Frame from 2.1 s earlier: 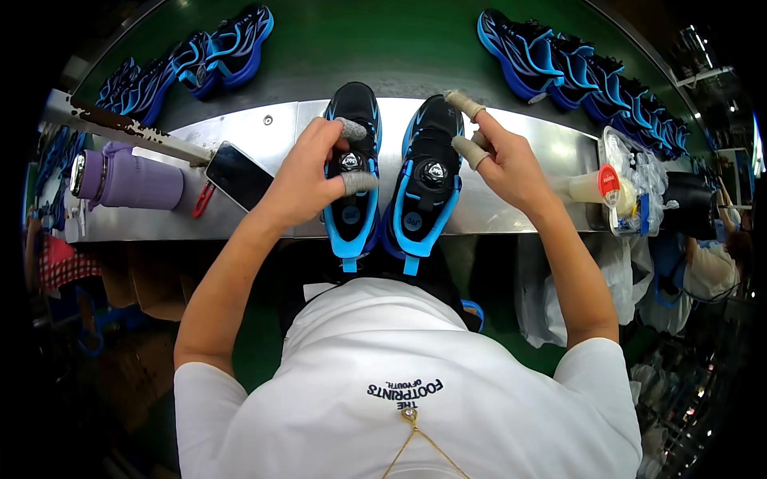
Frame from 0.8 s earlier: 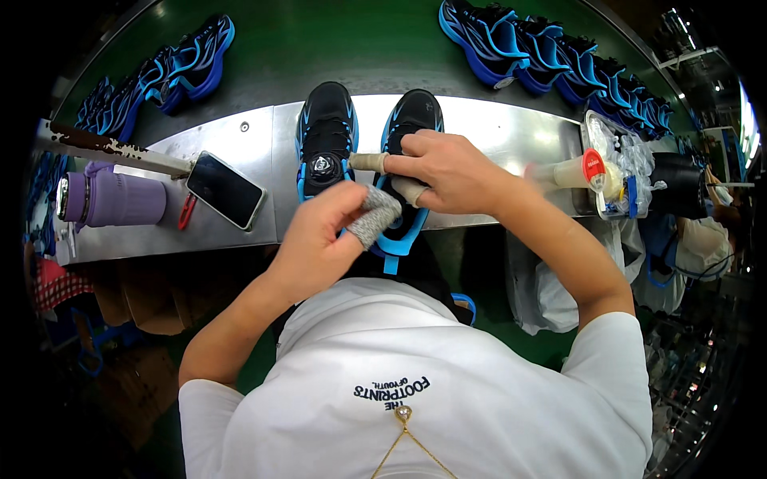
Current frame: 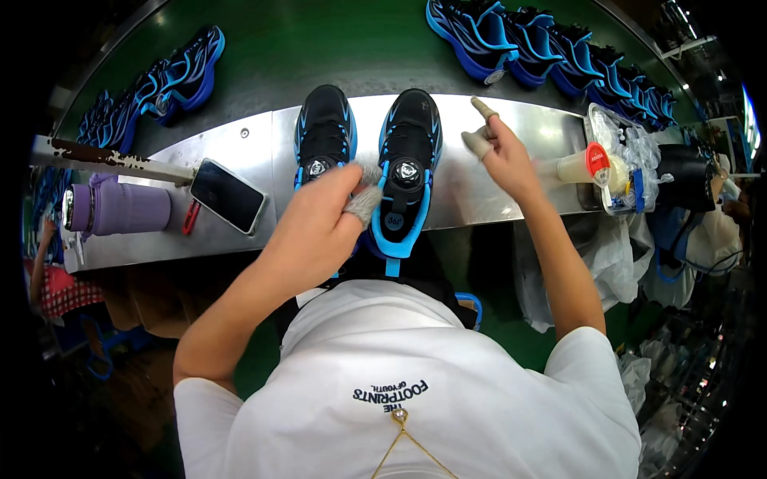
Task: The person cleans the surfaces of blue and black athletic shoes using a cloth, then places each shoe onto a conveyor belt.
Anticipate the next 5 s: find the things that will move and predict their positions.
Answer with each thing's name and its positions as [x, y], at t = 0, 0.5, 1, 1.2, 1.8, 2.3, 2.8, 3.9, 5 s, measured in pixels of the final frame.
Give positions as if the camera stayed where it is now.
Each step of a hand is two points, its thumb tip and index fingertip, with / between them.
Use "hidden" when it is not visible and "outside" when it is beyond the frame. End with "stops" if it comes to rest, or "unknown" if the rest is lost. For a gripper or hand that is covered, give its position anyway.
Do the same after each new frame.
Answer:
black and blue athletic shoe: [325, 156] [325, 156] [325, 156] [325, 156] [325, 156] [325, 156] [325, 156] [321, 180] [326, 182]
left hand: [367, 207]/[371, 189] [397, 189]/[377, 170] [383, 206]/[379, 186] [378, 234]/[388, 223] [386, 218]/[401, 206] [387, 218]/[403, 205] [393, 218]/[409, 206] [292, 180]/[299, 165] [321, 189]/[317, 168]
right hand: [464, 131]/[467, 106] [387, 205]/[394, 135] [417, 201]/[410, 147] [403, 197]/[386, 155] [403, 191]/[385, 164] [407, 190]/[382, 164] [399, 189]/[388, 162] [351, 154]/[332, 125] [324, 210]/[316, 148]

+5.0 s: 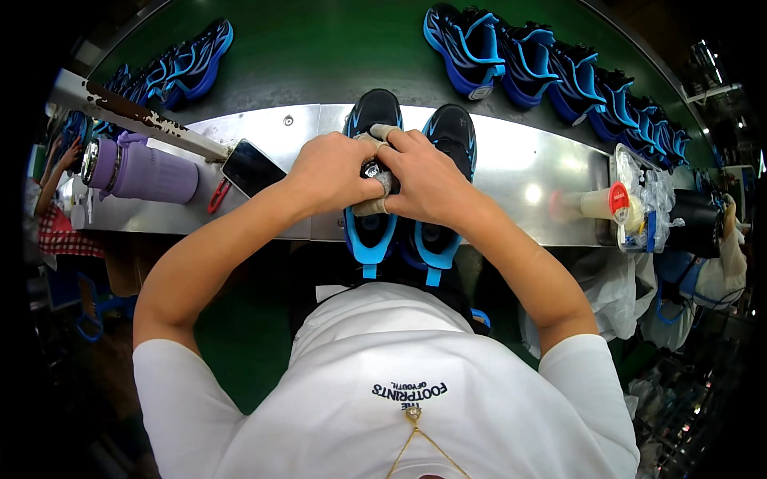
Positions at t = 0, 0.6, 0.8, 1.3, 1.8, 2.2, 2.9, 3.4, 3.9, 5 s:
black and blue athletic shoe: [373, 182] [371, 183] [369, 182] [368, 191] [364, 188] [360, 188] [322, 142] [244, 65] stops
black and blue athletic shoe: [441, 189] [441, 189] [441, 189] [441, 189] [441, 189] [441, 189] [398, 136] [299, 51] stops
black and blue athletic shoe: [464, 51] [464, 51] [464, 51] [464, 51] [464, 51] [464, 51] [464, 51] [464, 51] [427, 46] [396, 211]
black and blue athletic shoe: [525, 66] [525, 66] [525, 66] [525, 66] [525, 66] [525, 66] [525, 66] [525, 66] [479, 60] [468, 221]
left hand: [368, 187]/[366, 167] [341, 201]/[345, 197] [351, 230]/[366, 231] [362, 234]/[372, 221] [362, 221]/[373, 211] [352, 211]/[364, 198] [350, 138]/[363, 132] [358, 140]/[366, 133] [367, 222]/[378, 222] [378, 189]/[388, 161]
right hand: [367, 209]/[368, 147] [383, 196]/[359, 158] [379, 194]/[353, 165] [377, 188]/[361, 162] [379, 182]/[361, 161] [396, 196]/[357, 159] [498, 137]/[486, 113] [478, 84]/[484, 46] [457, 72]/[447, 50] [474, 179]/[476, 143]

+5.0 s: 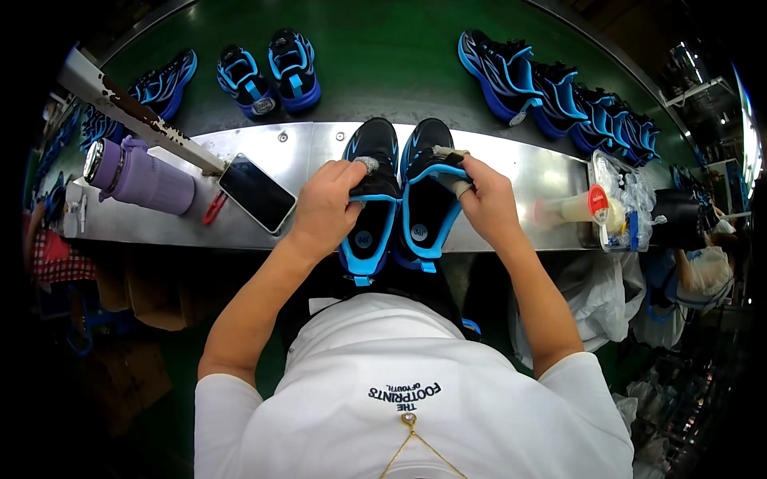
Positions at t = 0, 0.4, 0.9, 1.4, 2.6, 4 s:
black and blue athletic shoe: [428, 194] [425, 190] [428, 198] [441, 203] [449, 201] [457, 204]
left hand: [357, 197]/[365, 169] [349, 203]/[371, 181] [373, 220]/[385, 211] [366, 213]/[376, 198] [373, 218]/[383, 190] [405, 233]/[408, 226]
right hand: [446, 185]/[445, 150] [454, 190]/[439, 155] [433, 223]/[416, 191] [418, 219]/[412, 177] [428, 214]/[424, 191] [426, 199]/[394, 159]

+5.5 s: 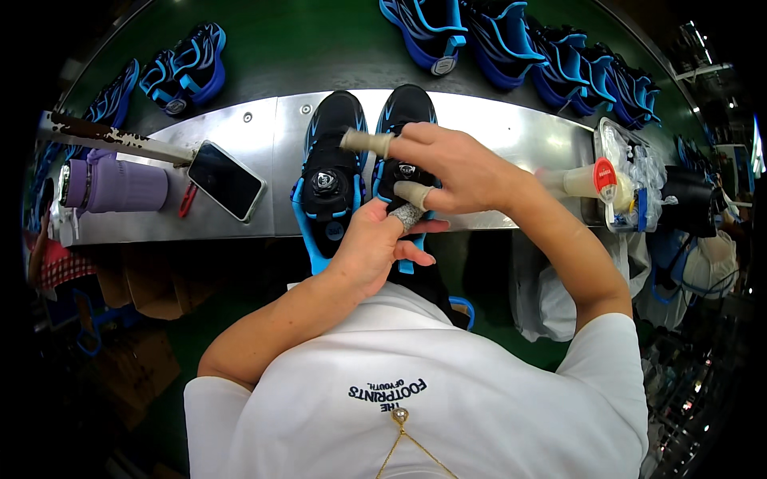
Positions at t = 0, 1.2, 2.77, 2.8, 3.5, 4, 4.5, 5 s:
left hand: [411, 212]/[427, 196] [416, 236]/[420, 235] [337, 202]/[340, 152] [338, 205]/[342, 155] [342, 209]/[321, 158] [341, 211]/[344, 168] [336, 199]/[336, 160] [313, 240]/[334, 227]
right hand: [398, 176]/[356, 146] [407, 148]/[395, 105] [338, 108]/[332, 88] [338, 108]/[331, 88] [337, 105]/[332, 91] [336, 101]/[329, 94] [343, 105]/[333, 90] [332, 213]/[286, 205]

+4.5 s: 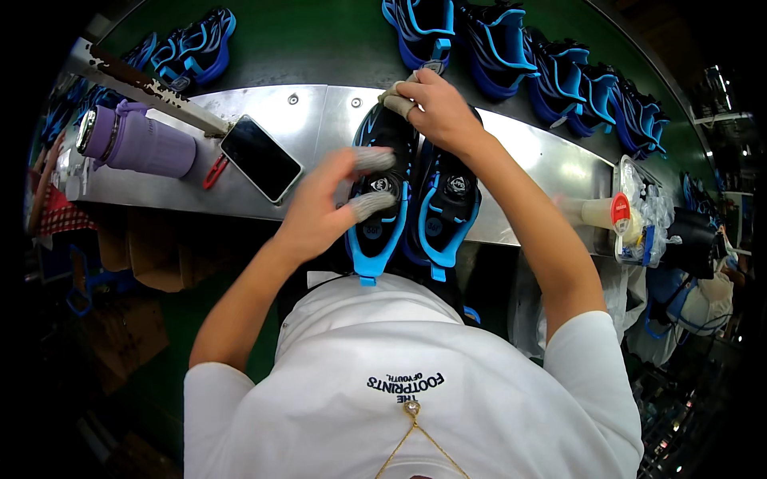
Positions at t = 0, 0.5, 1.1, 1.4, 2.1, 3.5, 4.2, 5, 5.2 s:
black and blue athletic shoe: [380, 188] [377, 190] [379, 183] [385, 181] [259, 40] [222, 37] stops
black and blue athletic shoe: [449, 189] [449, 189] [451, 187] [449, 190] [315, 13] [299, 14] stops
black and blue athletic shoe: [421, 30] [421, 30] [421, 30] [421, 30] [421, 30] [380, 162] [386, 158] [394, 161] [402, 161]
black and blue athletic shoe: [497, 50] [497, 50] [497, 50] [497, 50] [497, 50] [459, 159] [462, 159] [472, 159] [478, 160]
left hand: [383, 197]/[388, 158] [349, 233]/[371, 223] [399, 286]/[425, 232] [413, 268]/[430, 233] [297, 0]/outside [359, 156]/[382, 126] [388, 183]/[405, 167] [406, 178]/[424, 158] [413, 176]/[433, 157]
right hand: [393, 104]/[384, 88] [375, 209]/[330, 195] [475, 152]/[464, 114] [442, 197]/[410, 163] [504, 89]/[500, 58] [485, 143]/[478, 105] [468, 180]/[465, 141] [487, 179]/[480, 150] [494, 177]/[487, 145]

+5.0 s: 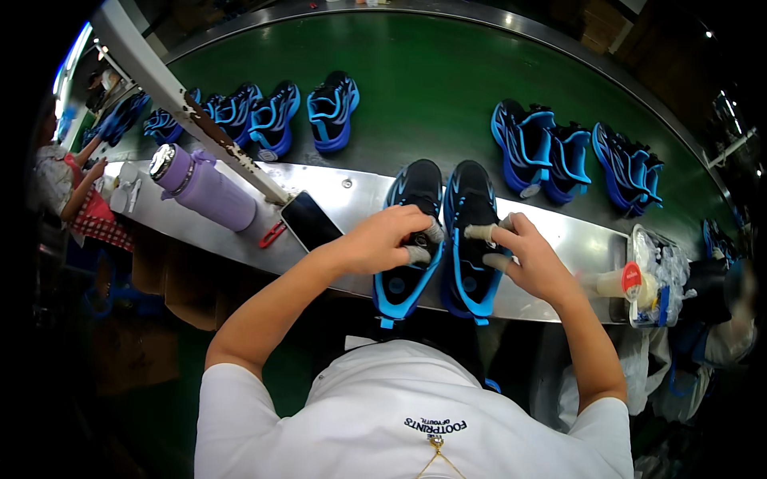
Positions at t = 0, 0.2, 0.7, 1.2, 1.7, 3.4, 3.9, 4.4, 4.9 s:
black and blue athletic shoe: [409, 242] [414, 243] [425, 241] [430, 245] [428, 245] [424, 244] stops
black and blue athletic shoe: [472, 242] [479, 244] [485, 242] [490, 247] [486, 247] stops
left hand: [418, 257]/[434, 242] [424, 256]/[441, 241] [424, 245]/[435, 224] [428, 251]/[441, 232] [421, 260]/[437, 230] [492, 279]/[501, 272] [419, 255]/[421, 230] [434, 255]/[444, 229] [422, 252]/[433, 222]
right hand: [486, 260]/[480, 234] [494, 259]/[488, 230] [493, 258]/[491, 234] [497, 267]/[499, 244] [494, 257]/[490, 233] [485, 257]/[463, 224] [521, 231]/[518, 197] [508, 239]/[500, 197] [500, 240]/[485, 204]

